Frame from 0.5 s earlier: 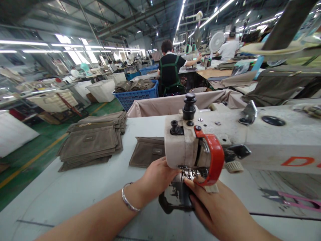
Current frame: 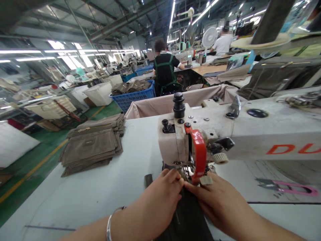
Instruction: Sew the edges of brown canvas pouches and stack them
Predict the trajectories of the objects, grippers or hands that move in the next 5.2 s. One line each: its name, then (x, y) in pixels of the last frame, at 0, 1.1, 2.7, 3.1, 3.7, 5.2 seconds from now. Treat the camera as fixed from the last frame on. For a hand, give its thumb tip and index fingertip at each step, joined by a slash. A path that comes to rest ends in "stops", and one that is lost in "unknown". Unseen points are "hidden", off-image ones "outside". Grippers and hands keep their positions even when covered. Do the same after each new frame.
brown canvas pouch: (182, 216) (164, 222) hidden (165, 178) (163, 157) (154, 198)
left hand: (180, 191)/(189, 188) (146, 193)/(144, 174) unknown
right hand: (201, 195)/(184, 184) (178, 216)/(177, 229) unknown

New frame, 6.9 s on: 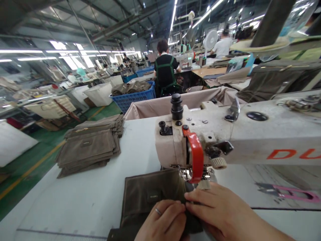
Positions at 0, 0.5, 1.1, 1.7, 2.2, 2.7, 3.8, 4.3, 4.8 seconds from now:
brown canvas pouch: (153, 201) (157, 182) (154, 156) (155, 166) (154, 168) (151, 169) (154, 163) (156, 162) (156, 160)
left hand: (189, 232)/(187, 217) (180, 203)/(188, 193) (170, 181)/(177, 179) (178, 186)/(183, 183) (179, 184)/(183, 185) (178, 188)/(184, 189) (179, 177)/(185, 183) (178, 175)/(184, 180) (177, 174)/(183, 178)
right hand: (201, 211)/(184, 210) (200, 198)/(186, 190) (201, 180)/(198, 183) (195, 186)/(188, 189) (193, 186)/(186, 185) (197, 186)/(187, 191) (195, 186)/(190, 191) (188, 185)/(188, 186) (194, 179)/(185, 180)

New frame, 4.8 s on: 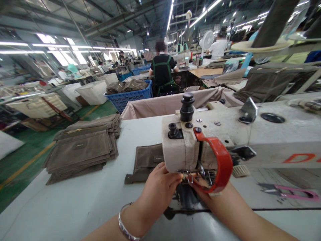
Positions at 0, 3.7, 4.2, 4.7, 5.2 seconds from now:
brown canvas pouch: (80, 149) (74, 154) outside outside hidden
left hand: (180, 177)/(185, 180) (75, 155)/(76, 152) outside (153, 223)/(157, 221) unknown

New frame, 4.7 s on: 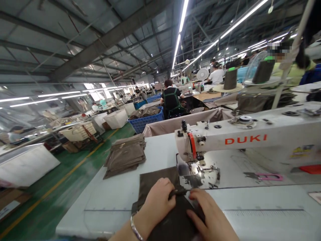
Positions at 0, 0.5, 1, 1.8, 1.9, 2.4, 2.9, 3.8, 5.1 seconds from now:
brown canvas pouch: (168, 208) (184, 220) (181, 225) (176, 180) (177, 184) (175, 184) (175, 182) (175, 179) (174, 172)
left hand: (174, 198)/(176, 196) (177, 204)/(177, 197) (173, 207)/(170, 201) unknown
right hand: (193, 211)/(189, 200) (198, 212)/(194, 215) (199, 216)/(203, 222) (197, 180)/(192, 182) (199, 184)/(193, 184) (200, 187)/(192, 188) (201, 185)/(193, 186) (206, 180)/(202, 179) (207, 191)/(197, 191)

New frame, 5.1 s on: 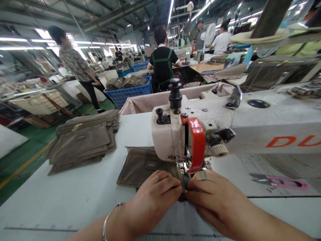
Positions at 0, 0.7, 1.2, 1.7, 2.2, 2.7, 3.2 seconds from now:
brown canvas pouch: (152, 170) (152, 166) (151, 151) (149, 151) (165, 203) (156, 209) (159, 215)
left hand: (177, 194)/(185, 192) (176, 194)/(183, 192) (176, 169)/(179, 172) (175, 166)/(180, 166) (172, 187)/(184, 176) (144, 190)/(139, 180) outside
right hand: (197, 202)/(183, 202) (196, 198)/(178, 193) (195, 190)/(180, 175) (194, 188)/(181, 179) (198, 191)/(180, 179) (182, 198)/(180, 185) outside

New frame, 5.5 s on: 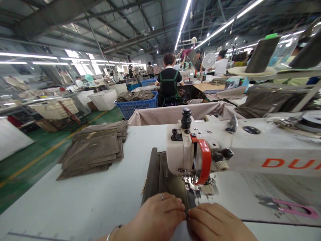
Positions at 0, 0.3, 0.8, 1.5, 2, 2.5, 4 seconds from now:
brown canvas pouch: (166, 179) (166, 170) (162, 156) (158, 165) (154, 208) (156, 215) (158, 177)
left hand: (181, 217)/(195, 221) (178, 200)/(188, 201) (179, 181)/(183, 180) (175, 186)/(181, 180) outside/(181, 223) (182, 234)/(192, 234) (185, 199)/(187, 200)
right hand: (200, 228)/(189, 226) (196, 207)/(185, 205) (196, 198)/(185, 191) (197, 201)/(187, 198) (204, 210)/(189, 211) (201, 217)/(189, 220) (197, 201)/(185, 200)

